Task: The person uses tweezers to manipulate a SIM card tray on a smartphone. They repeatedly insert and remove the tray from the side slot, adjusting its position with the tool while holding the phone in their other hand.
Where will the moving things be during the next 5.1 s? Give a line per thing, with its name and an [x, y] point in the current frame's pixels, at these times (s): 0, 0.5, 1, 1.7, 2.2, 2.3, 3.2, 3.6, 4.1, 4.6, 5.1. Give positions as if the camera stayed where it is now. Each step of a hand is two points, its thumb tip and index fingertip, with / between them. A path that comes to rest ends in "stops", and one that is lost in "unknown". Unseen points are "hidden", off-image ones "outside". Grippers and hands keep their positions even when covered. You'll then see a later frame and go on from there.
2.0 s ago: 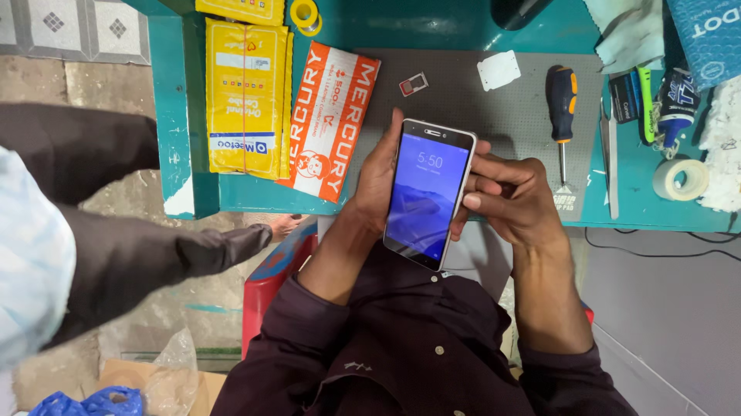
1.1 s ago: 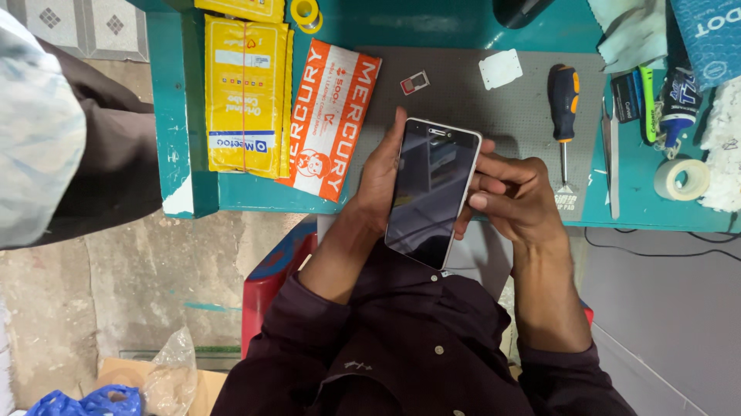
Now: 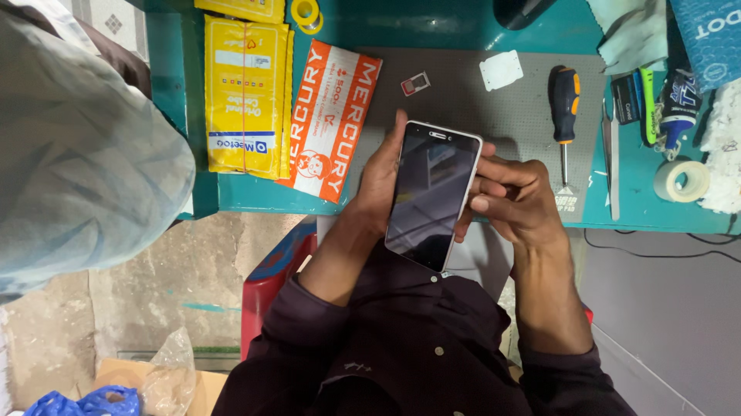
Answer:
rose-gold smartphone: [433, 195] [434, 188] [440, 177] [463, 206] [319, 202] [320, 206] [306, 212] [309, 215] [315, 213] [355, 176] [380, 171]
SIM card tray with red SIM: [415, 83] [415, 83] [415, 83] [415, 83] [415, 83] [415, 83] [417, 84] [416, 84] [419, 83] [449, 175] [433, 223]
left hand: [394, 109]/[490, 153] [390, 105]/[490, 135] [390, 111]/[475, 145] [307, 196]/[421, 194] [319, 208]/[342, 187] [325, 211]/[332, 178] [307, 214]/[316, 180] [311, 217]/[321, 187] [320, 214]/[327, 187] [358, 157]/[371, 153] [392, 159]/[393, 142]
right hand: [476, 203]/[465, 158] [483, 193]/[466, 151] [471, 179]/[471, 135] [524, 207]/[517, 193] [449, 114]/[439, 82] [421, 95]/[413, 50] [423, 89]/[430, 74] [431, 86]/[427, 73] [429, 81]/[425, 71] [469, 171]/[462, 161] [457, 224]/[448, 206]

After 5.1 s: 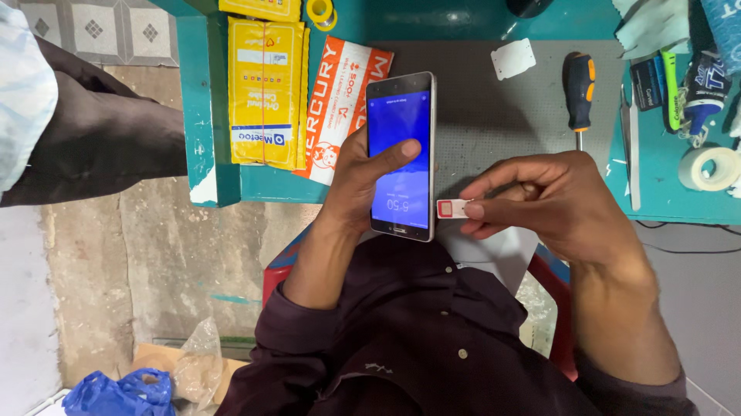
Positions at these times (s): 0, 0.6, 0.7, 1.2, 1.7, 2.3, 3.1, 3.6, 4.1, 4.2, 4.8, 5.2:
rose-gold smartphone: [402, 157] [401, 159] [404, 161] [413, 166] [408, 163] [405, 164] [394, 164] [409, 170] [408, 175] [411, 176] [441, 201] [449, 215]
SIM card tray with red SIM: [455, 209] [453, 211] [453, 214] [458, 217] [457, 213] [462, 211] [470, 205] [463, 219] [442, 221] [441, 223] [475, 239] [499, 228]
left hand: [413, 144]/[415, 128] [415, 149]/[415, 123] [420, 151]/[418, 123] [428, 161]/[424, 132] [428, 158]/[422, 133] [424, 159]/[417, 128] [401, 161]/[402, 143] [419, 158]/[422, 145] [415, 161]/[426, 158] [417, 163]/[426, 158] [430, 177]/[442, 131] [426, 181]/[492, 186]
right hand: [479, 209]/[470, 191] [477, 212]/[469, 197] [477, 215]/[469, 200] [476, 218]/[469, 205] [473, 215]/[467, 200] [465, 213]/[464, 202] [466, 208]/[481, 194] [462, 221]/[468, 195] [443, 229]/[448, 217] [445, 228]/[450, 212] [465, 224]/[485, 215] [492, 211]/[508, 209]

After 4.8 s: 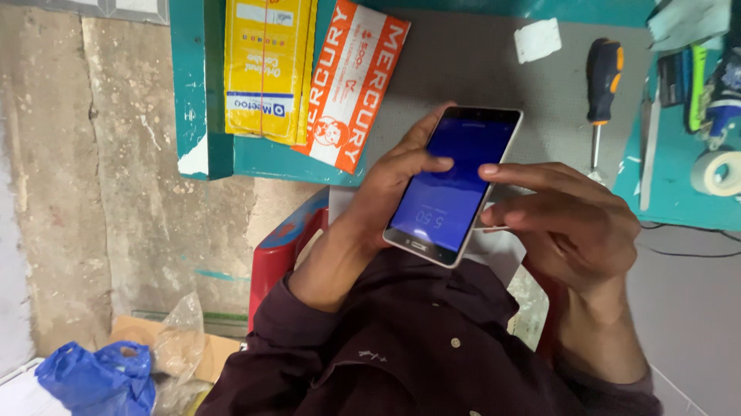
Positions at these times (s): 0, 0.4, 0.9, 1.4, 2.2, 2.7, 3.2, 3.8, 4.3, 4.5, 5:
rose-gold smartphone: [454, 185] [462, 201] [463, 155] [445, 190] [451, 200] [452, 203] [451, 202] [446, 212] [438, 213] stops
SIM card tray with red SIM: [491, 229] [517, 218] [496, 198] [539, 196] [530, 207] [530, 193] [521, 183] [513, 192] [487, 188] [486, 191] [494, 197]
left hand: [443, 158]/[458, 107] [442, 162]/[511, 171] [448, 139]/[456, 110] [435, 179]/[445, 153] [452, 197]/[442, 170] [459, 203]/[446, 177] [465, 192]/[453, 173] [459, 194]/[453, 179] [453, 183]/[449, 179] [453, 185]/[451, 180] [445, 181]/[443, 178]
right hand: [480, 212]/[505, 204] [510, 199]/[530, 198] [488, 202]/[521, 171] [517, 191]/[557, 162] [509, 209]/[538, 184] [511, 199]/[527, 179] [508, 187]/[525, 161] [511, 197]/[508, 186] [490, 192]/[487, 192] [492, 193]/[488, 191] [507, 195]/[502, 193]

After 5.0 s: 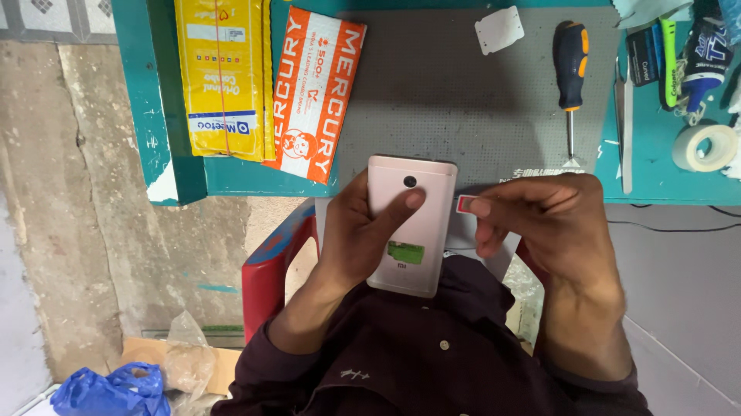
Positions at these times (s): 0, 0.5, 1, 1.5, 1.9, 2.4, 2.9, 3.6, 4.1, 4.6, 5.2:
rose-gold smartphone: [410, 226] [409, 229] [412, 229] [418, 229] [419, 230] [416, 234] [413, 244] [413, 246] [416, 247] [409, 236] [399, 193]
SIM card tray with red SIM: [469, 205] [486, 206] [476, 213] [478, 213] [477, 215] [468, 227] [467, 251] [442, 243] [448, 249] [450, 239] [449, 179]
left hand: [417, 193]/[417, 188] [414, 200]/[414, 188] [416, 206]/[418, 194] [424, 220]/[416, 202] [428, 220]/[422, 203] [419, 216]/[421, 200] [421, 237]/[422, 213] [401, 215]/[421, 200] [407, 220]/[424, 202] [409, 219]/[416, 200] [415, 169]/[404, 154]
right hand: [482, 202]/[477, 200] [482, 208]/[482, 199] [476, 216]/[476, 207] [478, 221]/[476, 206] [476, 223]/[469, 218] [488, 231]/[477, 222] [478, 249]/[473, 229] [436, 263]/[457, 219] [450, 259]/[458, 225] [462, 250]/[461, 225] [459, 174]/[454, 172]

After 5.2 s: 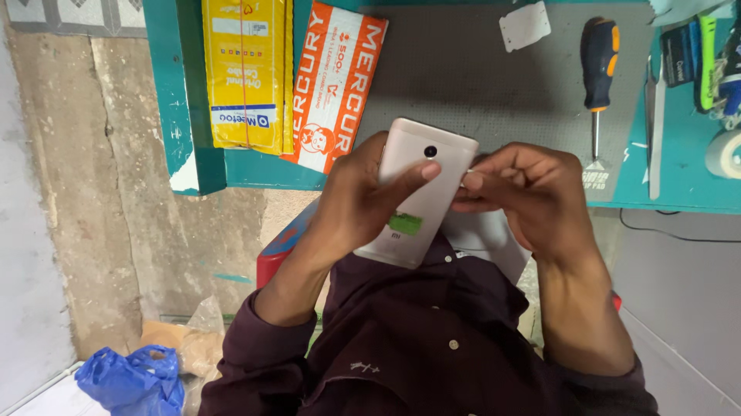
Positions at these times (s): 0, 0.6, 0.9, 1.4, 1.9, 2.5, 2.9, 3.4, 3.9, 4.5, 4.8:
rose-gold smartphone: [416, 193] [414, 168] [412, 156] [410, 151] [411, 150] [408, 148] [413, 146] [412, 150] [419, 121] [424, 161] [402, 145]
SIM card tray with red SIM: [467, 180] [471, 147] [464, 136] [466, 127] [465, 128] [460, 125] [460, 122] [460, 125] [495, 130] [466, 216] [443, 206]
left hand: [433, 169]/[423, 154] [437, 136]/[423, 121] [447, 127]/[434, 118] [441, 118]/[432, 104] [439, 117]/[432, 105] [433, 115]/[428, 102] [436, 111]/[431, 100] [438, 114]/[432, 104] [447, 149]/[422, 104] [409, 133]/[443, 128] [386, 120]/[424, 99]
right hand: [477, 176]/[472, 174] [474, 147]/[470, 143] [465, 125]/[463, 132] [464, 119]/[460, 122] [466, 118]/[462, 122] [464, 117]/[456, 114] [464, 115]/[457, 112] [467, 119]/[461, 119] [473, 149]/[486, 125] [455, 174]/[450, 171] [483, 207]/[479, 169]

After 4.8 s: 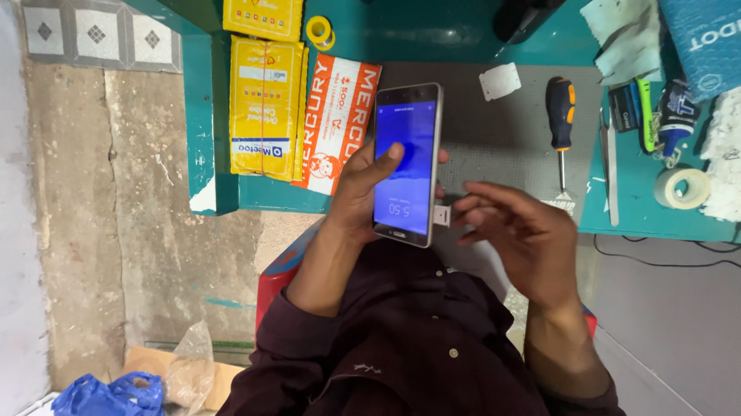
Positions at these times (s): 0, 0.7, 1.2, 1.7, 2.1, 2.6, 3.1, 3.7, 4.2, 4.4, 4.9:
rose-gold smartphone: [408, 165] [418, 152] [420, 152] [419, 151] [408, 141] [416, 137] [415, 134] [414, 139] [409, 126] [402, 197] [425, 232]
SIM card tray with red SIM: [441, 215] [446, 198] [447, 198] [443, 195] [441, 185] [448, 182] [446, 181] [443, 185] [454, 169] [470, 182] [485, 208]
left hand: [396, 144]/[425, 130] [434, 153]/[427, 126] [436, 153]/[433, 138] [436, 153]/[428, 131] [427, 143]/[417, 114] [433, 137]/[425, 112] [429, 134]/[424, 111] [429, 140]/[427, 122] [427, 138]/[413, 104] [428, 209]/[414, 193] [423, 234]/[427, 189]
right hand: [473, 215]/[470, 185] [447, 194]/[445, 207] [450, 192]/[447, 208] [441, 191]/[444, 209] [449, 186]/[441, 202] [450, 178]/[446, 195] [447, 177]/[445, 194] [444, 181]/[445, 200] [448, 176]/[445, 178] [470, 175]/[465, 163] [482, 189]/[493, 192]

